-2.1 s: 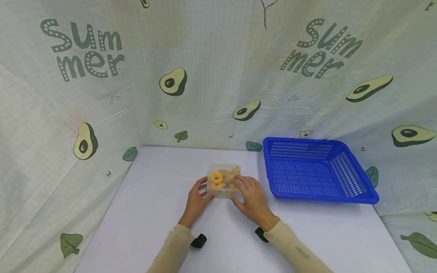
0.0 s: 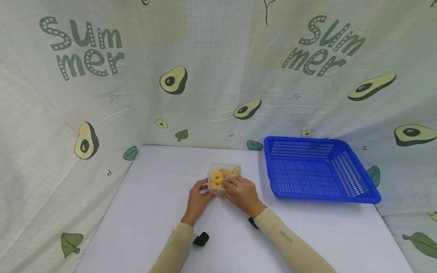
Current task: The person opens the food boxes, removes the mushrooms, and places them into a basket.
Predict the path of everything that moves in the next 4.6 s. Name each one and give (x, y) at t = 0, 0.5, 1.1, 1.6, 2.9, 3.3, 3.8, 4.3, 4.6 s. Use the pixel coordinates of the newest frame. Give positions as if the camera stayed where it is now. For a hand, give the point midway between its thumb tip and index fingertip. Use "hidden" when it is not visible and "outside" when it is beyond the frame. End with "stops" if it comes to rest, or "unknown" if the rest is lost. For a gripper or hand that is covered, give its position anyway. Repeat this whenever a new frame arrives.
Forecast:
right hand: (223, 189) (224, 189) (224, 188) (224, 182) (238, 154) stops

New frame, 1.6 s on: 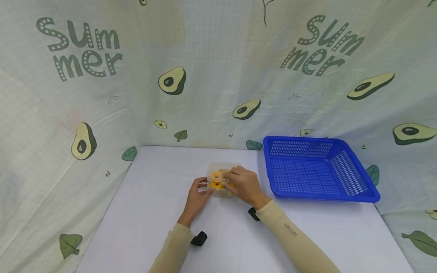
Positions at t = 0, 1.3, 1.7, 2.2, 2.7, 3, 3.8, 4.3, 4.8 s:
right hand: (224, 183) (237, 154) (237, 151) (237, 152) (236, 151) (237, 153) (230, 177) stops

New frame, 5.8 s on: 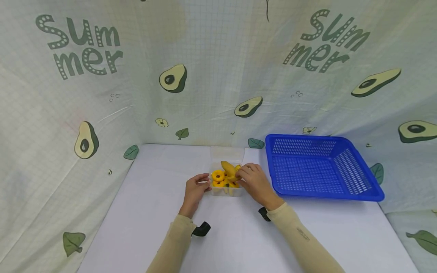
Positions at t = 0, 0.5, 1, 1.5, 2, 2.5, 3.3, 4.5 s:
thick brownish-yellow mushroom: (230, 171) (240, 170) (260, 167) (282, 161) (291, 160) (295, 160) hidden (293, 184)
right hand: (238, 182) (250, 183) (271, 181) (292, 175) (301, 172) (305, 169) (272, 181) (238, 184)

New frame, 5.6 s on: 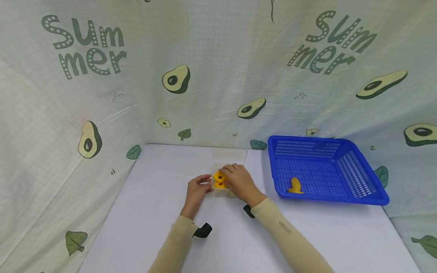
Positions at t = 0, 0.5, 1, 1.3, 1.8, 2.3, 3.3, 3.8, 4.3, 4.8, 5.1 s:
small yellow mushroom: (220, 177) (220, 177) (220, 175) (222, 174) (235, 173) (255, 171) (299, 165) (313, 167) (315, 189) stops
right hand: (222, 179) (221, 178) (223, 180) (229, 181) (242, 182) (263, 179) (308, 175) (323, 175) (320, 174) (291, 178) (274, 182)

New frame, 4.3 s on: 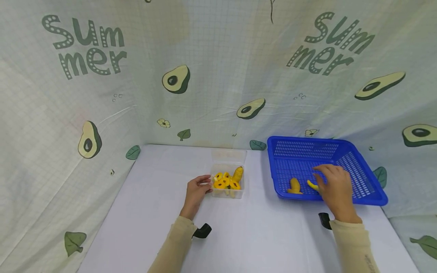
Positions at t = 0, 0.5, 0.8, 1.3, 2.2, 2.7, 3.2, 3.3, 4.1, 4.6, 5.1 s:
right hand: (320, 174) (290, 178) (273, 182) (254, 186) (236, 186) (234, 187) stops

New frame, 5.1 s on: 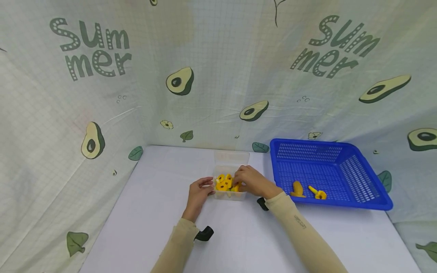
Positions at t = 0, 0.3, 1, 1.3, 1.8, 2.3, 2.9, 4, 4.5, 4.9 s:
small yellow mushroom: (236, 187) (237, 186) (241, 184) (252, 181) (276, 177) (292, 178) stops
right hand: (237, 191) (238, 188) (250, 188) (261, 187) (283, 183) (304, 184) (312, 175) (264, 188) (248, 187) (238, 189)

